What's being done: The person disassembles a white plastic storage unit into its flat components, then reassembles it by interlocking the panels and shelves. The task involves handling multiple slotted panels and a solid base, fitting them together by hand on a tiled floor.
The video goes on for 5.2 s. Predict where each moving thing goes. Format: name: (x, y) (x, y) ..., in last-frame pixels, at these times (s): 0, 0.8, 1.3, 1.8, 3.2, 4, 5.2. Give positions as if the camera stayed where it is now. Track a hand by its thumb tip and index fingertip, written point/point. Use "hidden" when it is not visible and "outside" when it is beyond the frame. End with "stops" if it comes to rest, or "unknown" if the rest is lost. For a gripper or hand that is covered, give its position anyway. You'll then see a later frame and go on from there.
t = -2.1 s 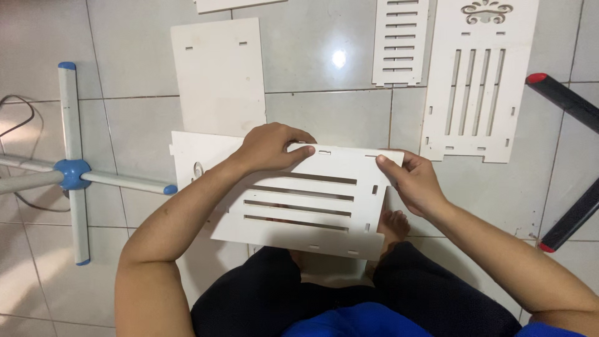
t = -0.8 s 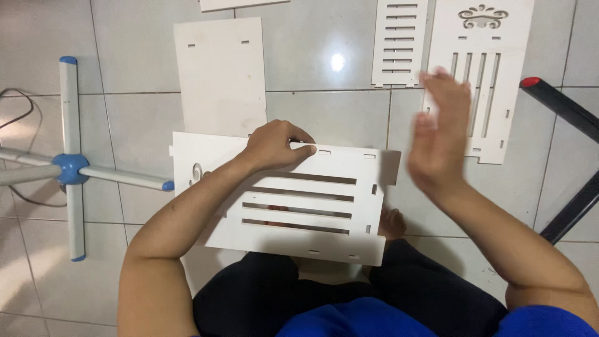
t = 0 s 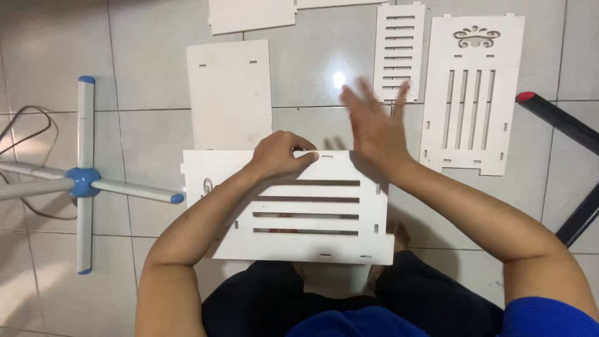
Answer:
large white slotted panel with ornament cutout: (291, 204) (287, 203) (287, 202) (287, 203) (286, 213) (284, 215) (291, 196)
left hand: (315, 156)/(312, 152) (313, 157)/(311, 154) (314, 157)/(312, 153) (315, 161)/(312, 157) (318, 184)/(320, 171) (316, 185)/(322, 175) (316, 148)/(320, 149)
right hand: (354, 111)/(347, 77) (327, 111)/(331, 76) (329, 108)/(333, 67) (314, 106)/(314, 81) (329, 179)/(330, 174) (328, 181)/(331, 177) (335, 82)/(326, 62)

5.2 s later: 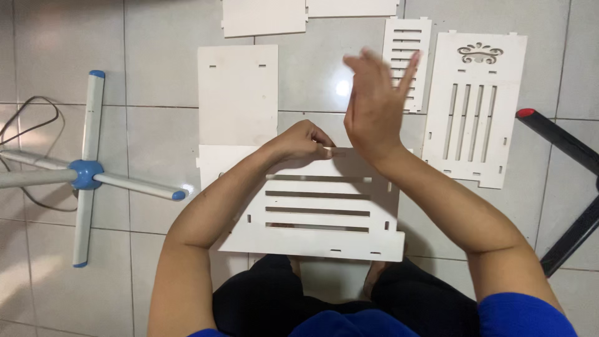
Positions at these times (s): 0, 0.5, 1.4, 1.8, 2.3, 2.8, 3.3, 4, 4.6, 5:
large white slotted panel with ornament cutout: (302, 201) (304, 202) (307, 197) (307, 199) (305, 199) (305, 203) (305, 166) (286, 106) (310, 142) (318, 140)
narrow white slatted panel: hidden hidden hidden hidden hidden hidden (397, 110) (439, 144) (379, 191) (366, 197)
left hand: (330, 156)/(333, 157) (331, 153)/(336, 152) (330, 149)/(331, 147) (332, 151)/(333, 150) (330, 153)/(333, 152) (329, 153)/(332, 151) (334, 180)/(348, 171) (319, 194)/(320, 175) (229, 136)/(230, 143) (252, 138)/(250, 137)
right hand: (354, 93)/(347, 74) (312, 108)/(334, 81) (383, 120)/(387, 107) (358, 174)/(364, 144) (380, 149)/(383, 122) (392, 124)/(391, 105) (406, 134)/(387, 137) (380, 140)/(371, 130) (372, 149)/(377, 132) (367, 149)/(381, 146)

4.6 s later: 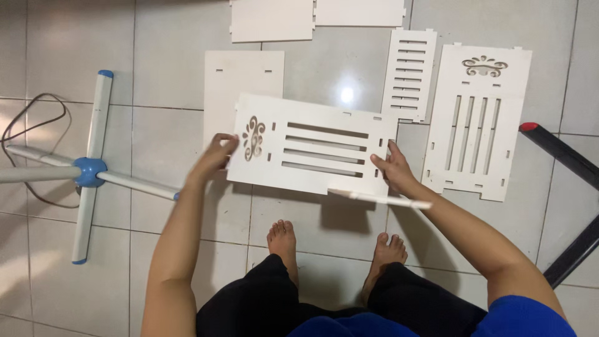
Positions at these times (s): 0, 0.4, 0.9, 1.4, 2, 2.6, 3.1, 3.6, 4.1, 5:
narrow white slatted panel: (379, 198) (366, 204) (359, 204) (362, 202) stops
narrow white slatted panel: (409, 75) (409, 75) (409, 67) (416, 63) (377, 86) (372, 97) (372, 102) (373, 108) (372, 111) (371, 121)
left hand: (233, 140)/(234, 146) (254, 142)/(253, 141) (255, 146)/(250, 151) (254, 148)/(245, 147) (300, 132)/(296, 110) (341, 109)/(344, 103) (339, 109)/(344, 104) (338, 112)/(342, 108) (338, 114)/(343, 108) (322, 127)/(313, 111)
right hand: (373, 156)/(378, 139) (368, 156)/(383, 153) (394, 106)/(430, 83) (405, 100)/(438, 89) (377, 114)/(381, 98) (371, 117)/(372, 110) (371, 116)/(370, 112) stops

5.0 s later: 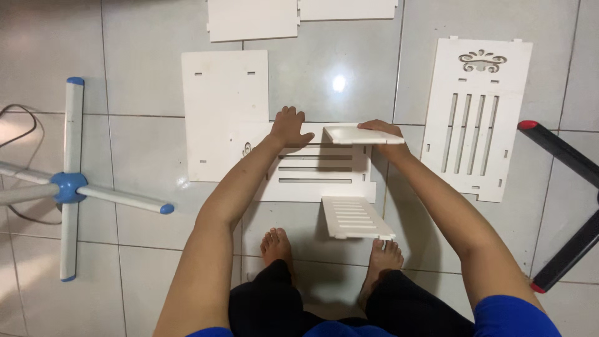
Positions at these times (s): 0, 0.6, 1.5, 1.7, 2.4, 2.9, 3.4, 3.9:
large white slotted panel with ornament cutout: (306, 163) (287, 152) (296, 169) (306, 186) (305, 188) (306, 133) (301, 131) (301, 123)
narrow white slatted panel: (355, 217) (338, 241) (336, 243) (338, 252) (342, 250) hidden hidden hidden
narrow white slatted panel: (362, 136) (365, 186) (376, 220) (380, 240) (389, 248) (361, 177) hidden hidden
left hand: (310, 137)/(299, 119) (324, 134)/(294, 123) (334, 178)/(306, 151) (341, 184)/(318, 172) (341, 188)/(316, 179) (309, 171)/(317, 169) (301, 174)/(304, 183) (299, 175)/(304, 186)
right hand: (364, 131)/(359, 126) (366, 146)/(365, 137) (383, 195)/(389, 167) (396, 216)/(395, 183) (411, 199)/(418, 170) (394, 171)/(394, 157) (381, 177)/(381, 162) (378, 183)/(373, 170)

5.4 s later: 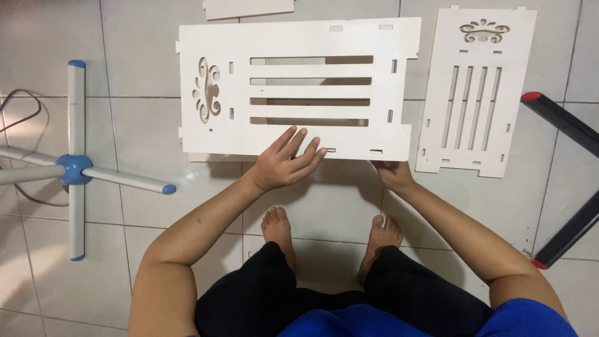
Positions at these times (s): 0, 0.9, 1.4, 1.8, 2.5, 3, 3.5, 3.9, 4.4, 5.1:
left hand: (316, 157)/(324, 149) (313, 154)/(324, 148) (314, 164)/(320, 158) (318, 154)/(324, 153) (322, 156)/(327, 155) (322, 156)/(326, 157) (321, 157)/(329, 159) (321, 156)/(329, 160) (321, 157)/(329, 158) (321, 155)/(324, 153)
right hand: (377, 164)/(373, 153) (390, 150)/(384, 142) (393, 151)/(386, 142) (390, 153)/(383, 145) (387, 162)/(383, 154) (383, 163)/(377, 161) (386, 165)/(380, 161) (382, 165)/(377, 160) (382, 162)/(378, 160) (386, 153)/(381, 165)

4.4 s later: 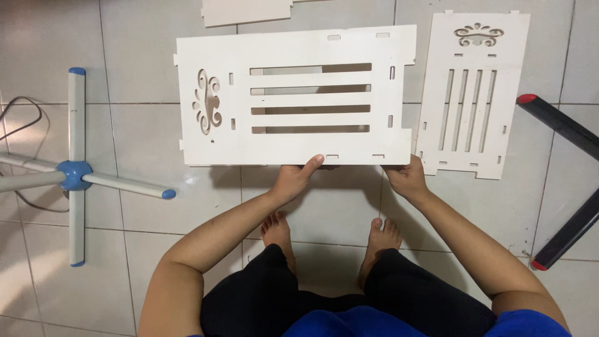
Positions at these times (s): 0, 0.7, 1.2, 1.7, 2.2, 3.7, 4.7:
left hand: (321, 157)/(329, 158) (321, 156)/(323, 154) (321, 158)/(325, 154) (322, 156)/(322, 147) (322, 154)/(321, 146) (336, 195)/(327, 165) (365, 176)/(381, 129)
right hand: (382, 162)/(377, 160) (385, 153)/(381, 165) (393, 171)/(380, 156) (388, 156)/(379, 153) (394, 159)/(388, 149) (388, 156)/(380, 147) (374, 164)/(370, 159)

